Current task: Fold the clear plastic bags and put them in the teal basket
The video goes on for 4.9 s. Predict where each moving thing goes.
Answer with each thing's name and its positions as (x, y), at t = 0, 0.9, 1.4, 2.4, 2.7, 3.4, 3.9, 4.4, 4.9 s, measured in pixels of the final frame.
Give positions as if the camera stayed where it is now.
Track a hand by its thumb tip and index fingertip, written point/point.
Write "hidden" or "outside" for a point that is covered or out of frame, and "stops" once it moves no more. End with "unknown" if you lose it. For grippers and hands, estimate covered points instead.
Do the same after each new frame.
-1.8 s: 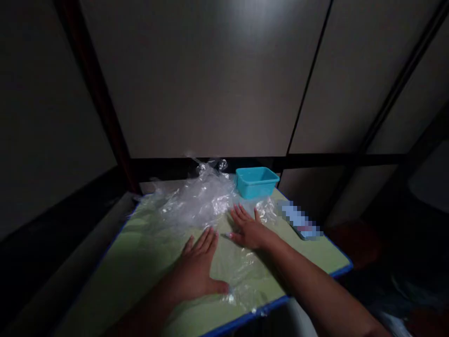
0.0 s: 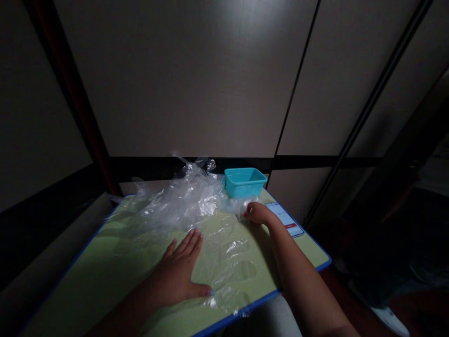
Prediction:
crumpled clear plastic glove: (242, 207) (242, 204) (244, 184) (243, 204) (244, 204) (235, 200) (229, 192) (227, 194) (239, 204)
right hand: (243, 215)/(247, 214) (251, 195)/(251, 197) (243, 192)/(240, 187) (226, 213)/(222, 197) (223, 230)/(220, 216) (233, 200)/(228, 193) (217, 195)/(214, 196) (216, 193)/(214, 194) (226, 219)/(225, 204)

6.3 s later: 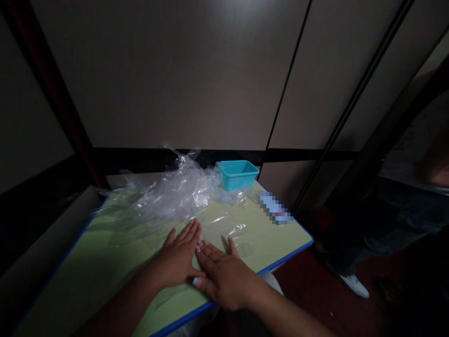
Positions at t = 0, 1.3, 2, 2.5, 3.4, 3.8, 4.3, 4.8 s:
flat clear plastic glove: (207, 245) (210, 250) (210, 248) (211, 249) (206, 254) (208, 255) (208, 255) (203, 254)
left hand: (200, 269)/(201, 228) (206, 275)/(201, 227) (209, 270)/(198, 225) (210, 270)/(198, 225) (200, 245)/(197, 222) (199, 245)/(195, 222) unknown
right hand: (195, 285)/(195, 251) (221, 256)/(226, 229) (227, 263)/(231, 236) (243, 253)/(249, 231) (197, 302)/(210, 255) (227, 292)/(237, 253) (242, 287)/(248, 253) (184, 287)/(201, 244)

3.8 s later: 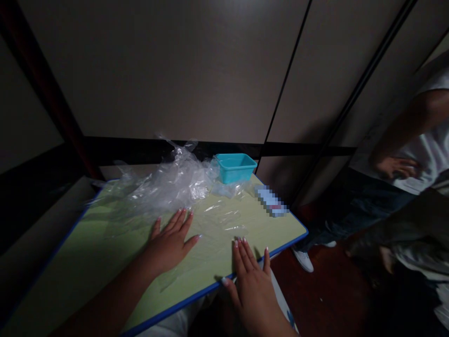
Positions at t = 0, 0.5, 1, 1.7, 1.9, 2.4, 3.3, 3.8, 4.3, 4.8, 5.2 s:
right hand: (223, 280)/(233, 243) (237, 275)/(244, 243) (182, 275)/(198, 235) (224, 275)/(235, 239) (231, 272)/(240, 239) (233, 261)/(244, 231) (233, 242)/(239, 222) (228, 237)/(234, 217) (213, 240)/(213, 217) (228, 228)/(232, 210) (212, 241)/(212, 219)

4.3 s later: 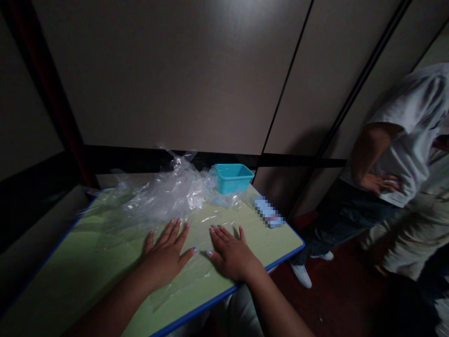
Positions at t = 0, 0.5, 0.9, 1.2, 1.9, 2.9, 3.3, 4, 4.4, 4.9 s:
left hand: (192, 248)/(188, 226) (197, 255)/(188, 225) (198, 258)/(188, 226) unknown
right hand: (209, 253)/(210, 229) (225, 240)/(229, 221) (208, 253)/(209, 230) (228, 238)/(229, 222) (211, 251)/(215, 226) (230, 238)/(234, 220) (203, 257)/(202, 232) (227, 230)/(228, 215) (207, 234)/(202, 215) (201, 242)/(193, 224)

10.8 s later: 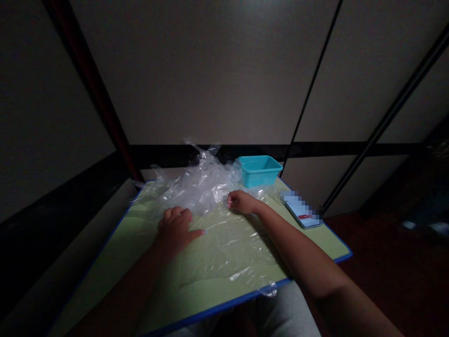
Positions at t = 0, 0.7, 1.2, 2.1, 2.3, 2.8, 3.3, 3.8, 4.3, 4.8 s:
flat clear plastic glove: (226, 251) (227, 251) (227, 253) (227, 253) (226, 253) (225, 253) (226, 253) (227, 259) stops
left hand: (201, 231)/(191, 223) (193, 215)/(193, 217) (195, 216)/(193, 222) (199, 228)/(193, 228) (200, 230)/(192, 230) (199, 231)/(192, 230) (202, 222)/(197, 218) (222, 243)/(222, 219) (224, 244)/(221, 223) (222, 244)/(213, 223)
right hand: (230, 206)/(230, 207) (234, 220)/(234, 219) (237, 229)/(235, 225) (225, 216)/(228, 220) (222, 218)/(222, 220) (220, 222)/(223, 225) (225, 215)/(224, 204) (220, 261)/(216, 217) (222, 260)/(215, 215) (220, 265)/(213, 218)

